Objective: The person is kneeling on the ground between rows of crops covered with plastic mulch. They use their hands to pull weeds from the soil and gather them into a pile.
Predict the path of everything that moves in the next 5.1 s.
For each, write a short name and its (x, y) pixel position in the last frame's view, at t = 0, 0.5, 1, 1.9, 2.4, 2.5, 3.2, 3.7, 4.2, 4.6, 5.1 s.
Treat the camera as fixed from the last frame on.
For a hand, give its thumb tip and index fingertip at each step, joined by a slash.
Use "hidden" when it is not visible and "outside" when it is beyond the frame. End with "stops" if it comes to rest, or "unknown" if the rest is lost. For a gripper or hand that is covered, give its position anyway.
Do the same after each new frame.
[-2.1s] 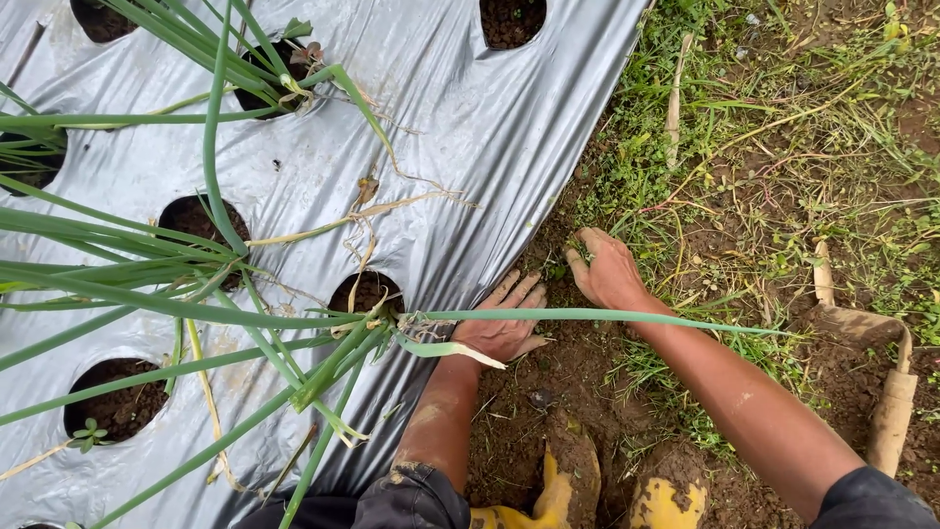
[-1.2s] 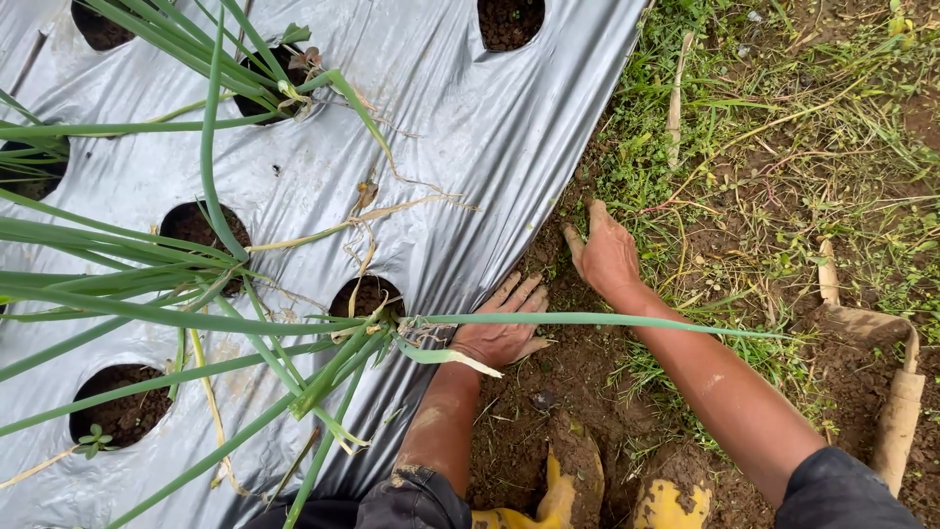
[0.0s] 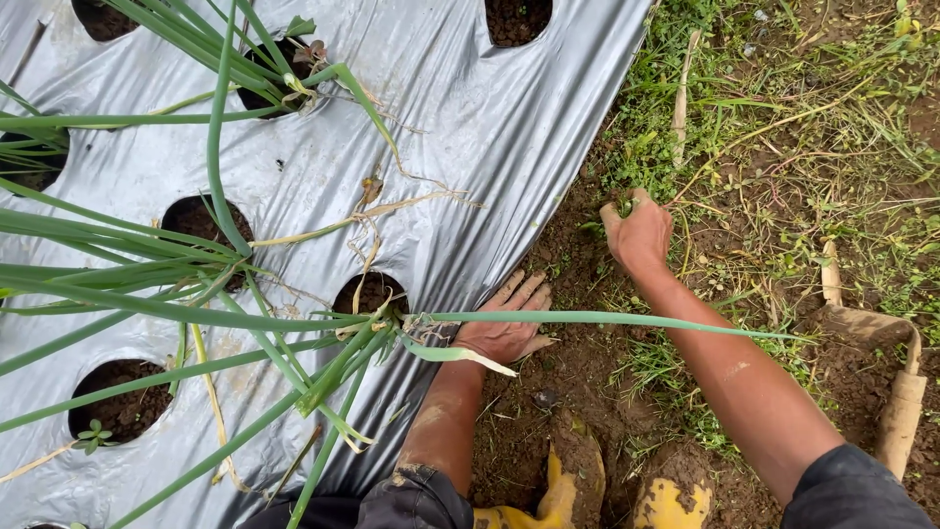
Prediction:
handful of small green weeds: (623, 207) (600, 217) (623, 223) (676, 352) stops
right hand: (605, 216)/(622, 204) (587, 225)/(600, 204) (619, 226)/(630, 208) (646, 291)/(652, 281) (598, 238)/(612, 221) (597, 228)/(609, 213) (602, 229)/(623, 210) (631, 249)/(635, 253) (637, 276)/(647, 252) (618, 240)/(627, 251) (672, 243)/(659, 243)

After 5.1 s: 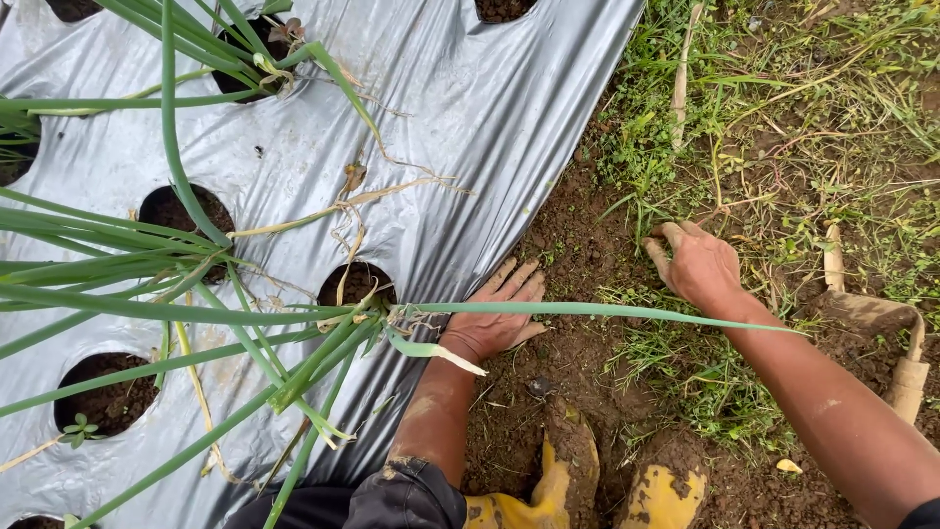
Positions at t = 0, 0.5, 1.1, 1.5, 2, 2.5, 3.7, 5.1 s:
right hand: (668, 229)/(656, 228) (650, 223)/(646, 238) (650, 241)/(648, 223) (681, 229)/(682, 246) (664, 268)/(654, 242) (629, 284)/(640, 263) (664, 274)/(675, 267) (665, 294)/(679, 285)

